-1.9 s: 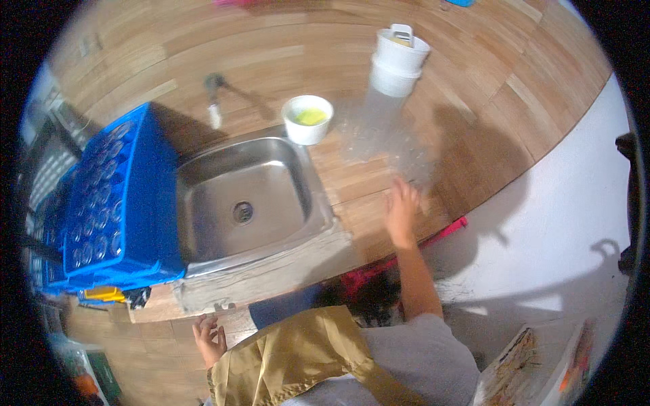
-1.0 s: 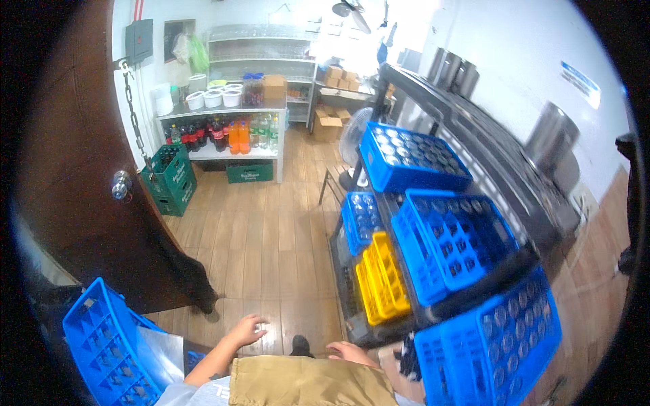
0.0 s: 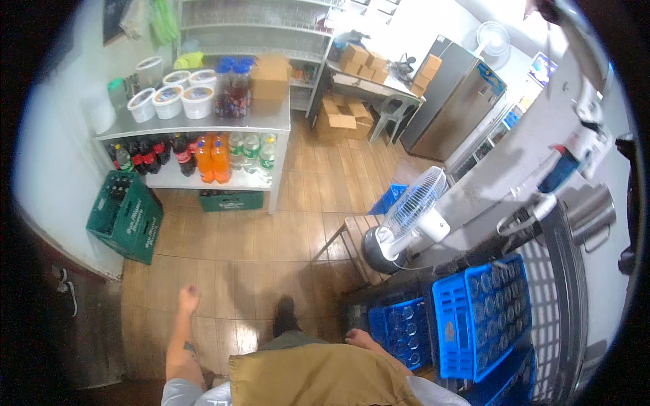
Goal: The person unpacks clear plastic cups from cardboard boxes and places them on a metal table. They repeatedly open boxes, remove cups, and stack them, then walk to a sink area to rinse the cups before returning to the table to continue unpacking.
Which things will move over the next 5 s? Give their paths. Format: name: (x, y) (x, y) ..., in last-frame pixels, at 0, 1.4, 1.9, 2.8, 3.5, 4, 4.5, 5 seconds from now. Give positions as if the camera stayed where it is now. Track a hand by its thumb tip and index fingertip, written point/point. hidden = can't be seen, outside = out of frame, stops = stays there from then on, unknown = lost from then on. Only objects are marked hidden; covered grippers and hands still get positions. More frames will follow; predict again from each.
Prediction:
clear drinking glass: hidden hidden hidden hidden (386, 61) (411, 61) (400, 83) (400, 83)
clear drinking glass: hidden hidden hidden hidden (376, 63) (377, 62) (397, 53) (384, 72)
left hand: (198, 292)/(195, 288) (313, 135)/(310, 137) (324, 131)/(321, 133) (384, 65)/(382, 55) (377, 65)/(376, 65) (380, 66)/(379, 66) (397, 51)/(396, 51) (388, 74)/(387, 75)
right hand: (342, 342)/(345, 337) (376, 190)/(377, 194) (393, 133)/(393, 135) (391, 71)/(389, 69) (386, 66)/(382, 62) (409, 67)/(410, 63) (396, 86)/(401, 86) (401, 90)/(403, 89)

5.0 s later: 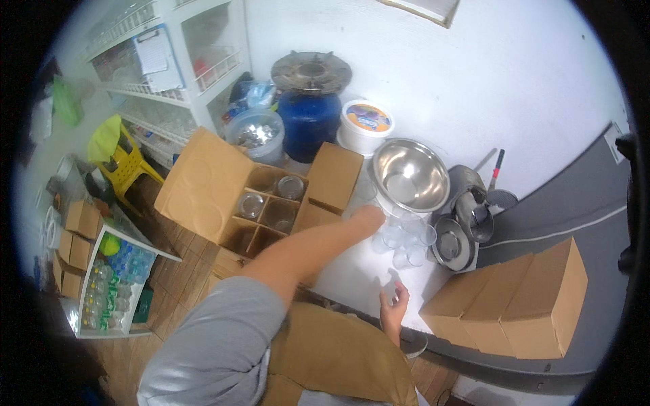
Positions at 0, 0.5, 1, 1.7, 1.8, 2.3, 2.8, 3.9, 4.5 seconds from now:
clear drinking glass: (280, 217) (280, 217) (277, 216) (388, 271) (392, 270) (394, 263) hidden hidden hidden
clear drinking glass: (263, 181) (262, 182) (266, 179) (338, 202) (359, 223) (361, 238) hidden (362, 241) (362, 241)
clear drinking glass: (290, 188) (290, 188) (290, 188) (290, 188) (290, 188) (290, 188) (290, 183) (408, 285) (409, 281)
clear drinking glass: (250, 205) (250, 205) (250, 205) (250, 205) (250, 205) (250, 205) (251, 206) (388, 287) (359, 281)
left hand: (373, 222)/(370, 223) (259, 182)/(262, 177) (265, 189)/(269, 187) (338, 200)/(341, 196) (364, 232)/(364, 229) (365, 255)/(363, 254) (243, 216)/(249, 192) (358, 296)/(372, 272) (356, 288)/(352, 260)
right hand: (381, 293)/(397, 283) (299, 225)/(299, 212) (276, 224)/(280, 208) (378, 276)/(383, 270) (382, 273)/(388, 263) (381, 264)/(388, 250) (299, 196)/(280, 172) (389, 286)/(416, 280) (362, 309)/(369, 297)

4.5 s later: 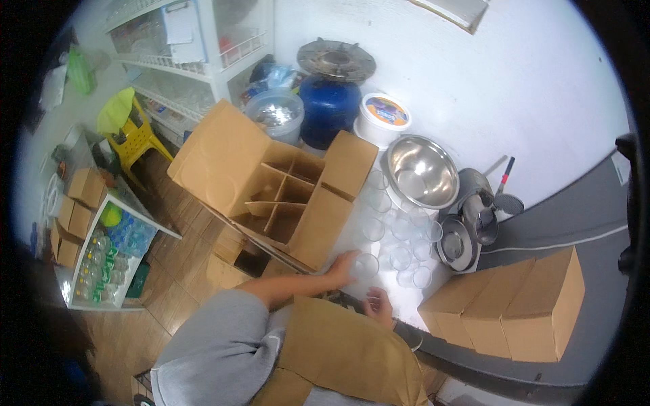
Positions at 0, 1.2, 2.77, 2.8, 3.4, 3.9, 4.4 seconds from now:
brown cardboard box with dividers: (277, 198) (285, 198) (47, 230) (48, 224) hidden hidden hidden
left hand: (358, 279)/(357, 251) (298, 251)/(242, 215) (61, 227)/(47, 240) (61, 230)/(48, 242) (236, 255)/(241, 246) (289, 233)/(279, 193) (247, 204)/(255, 226)
right hand: (363, 300)/(370, 289) (319, 233)/(309, 232) (256, 268)/(264, 259) (255, 266)/(263, 257) (327, 254)/(349, 247) (298, 245)/(310, 214) (335, 206)/(344, 193)

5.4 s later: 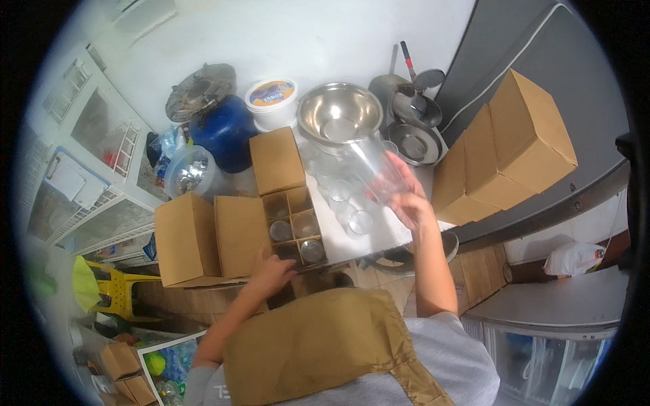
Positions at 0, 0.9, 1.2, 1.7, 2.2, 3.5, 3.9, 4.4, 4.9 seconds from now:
clear drinking glass: (374, 171) (391, 224) (389, 218) (389, 218) (389, 218) (389, 218) (389, 218) (389, 218) hidden
clear drinking glass: (285, 255) (330, 210) stops
clear drinking glass: (312, 251) (312, 251) (312, 251) (311, 245) (433, 223) (418, 213) stops
clear drinking glass: (280, 230) (280, 230) (283, 229) (282, 222) (267, 218) (350, 249) (362, 223) (362, 223) hidden
clear drinking glass: (276, 207) (276, 207) (276, 207) hidden hidden (277, 202) (281, 205) (283, 177) (374, 243)
clear drinking glass: (306, 224) (306, 224) (306, 224) (306, 224) (306, 224) (306, 224) (306, 224) (309, 222) (414, 238)
left hand: (292, 274)/(293, 263) (335, 224)/(335, 222) (283, 231)/(281, 225) (294, 235)/(281, 212) (258, 215)/(243, 201) (288, 221)/(285, 206) (290, 221)/(287, 214) (291, 185)/(287, 176) (373, 261)/(378, 249)
right hand: (398, 196)/(388, 155) (389, 236)/(407, 217) (335, 257)/(331, 247) (310, 257)/(308, 230) (420, 253)/(422, 220) (355, 265)/(354, 260) (333, 243)/(324, 230) (309, 231)/(303, 226) (413, 255)/(411, 247)

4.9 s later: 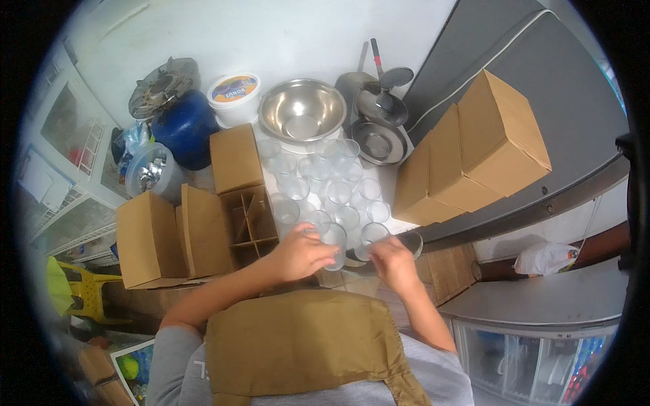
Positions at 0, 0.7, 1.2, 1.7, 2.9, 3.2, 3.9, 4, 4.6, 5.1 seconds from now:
brown cardboard box with dividers: (251, 223) (251, 223) (247, 229) (251, 228) (87, 365) (76, 375) (92, 388) stops
clear drinking glass: (330, 245) (328, 231) (294, 238) (294, 238) hidden hidden hidden hidden hidden hidden
clear drinking glass: (372, 240) (358, 229) (356, 229) (356, 229) hidden hidden hidden hidden hidden hidden
left hand: (330, 263)/(335, 251) (324, 246)/(333, 237) (227, 287)/(207, 275) (238, 263)/(240, 267) (123, 387)/(125, 377) (93, 392)/(101, 386) (112, 334)/(107, 330) (134, 299)/(120, 289) (179, 279)/(131, 259) (165, 272)/(136, 245)
right hand: (371, 256)/(370, 248) (355, 244)/(352, 237) (339, 267)/(345, 262) (280, 250)/(283, 254) (239, 303)/(219, 279) (225, 326)/(213, 313) (184, 248)/(181, 229) (170, 213)/(171, 194) (172, 213)/(176, 192) (181, 215)/(187, 185)

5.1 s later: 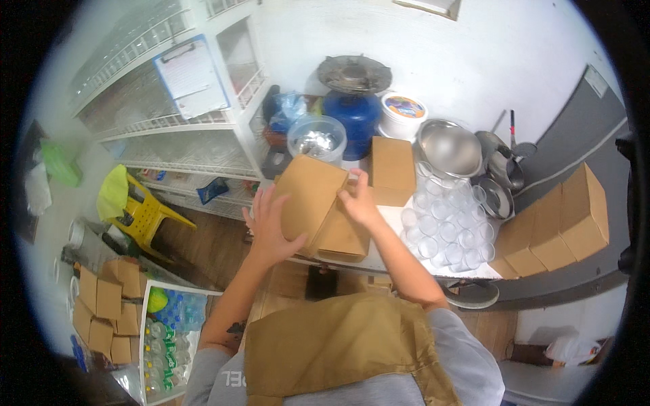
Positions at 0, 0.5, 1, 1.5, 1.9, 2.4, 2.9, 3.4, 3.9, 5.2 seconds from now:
clear drinking glass: hidden hidden (315, 200) (316, 201) (391, 187) (413, 207) (412, 199) hidden hidden hidden
clear drinking glass: hidden hidden (273, 215) (276, 214) (274, 211) (382, 201) (386, 210) (387, 209) stops
clear drinking glass: hidden hidden (303, 170) (303, 170) (303, 170) (303, 170) (303, 170) (299, 167) (317, 148) hidden
clear drinking glass: hidden hidden (299, 232) (299, 232) (299, 232) (299, 232) (299, 232) (302, 233) (302, 232) (382, 245)
left hand: (302, 233)/(285, 195) (317, 214)/(325, 180) (232, 180)/(238, 170) (266, 210)/(266, 201) (278, 225)/(277, 226) (391, 218)/(388, 213) (393, 223)/(391, 214) (306, 242)/(299, 219) (302, 246)/(291, 228) (288, 197)/(292, 175)
right hand: (339, 190)/(353, 168) (341, 194)/(353, 176) (332, 186)/(323, 176) (325, 214)/(316, 210) (395, 195)/(390, 184) (407, 220)/(405, 210) (402, 196)/(400, 183) (302, 182)/(291, 167) (338, 148)/(322, 128) (384, 259)/(377, 235)

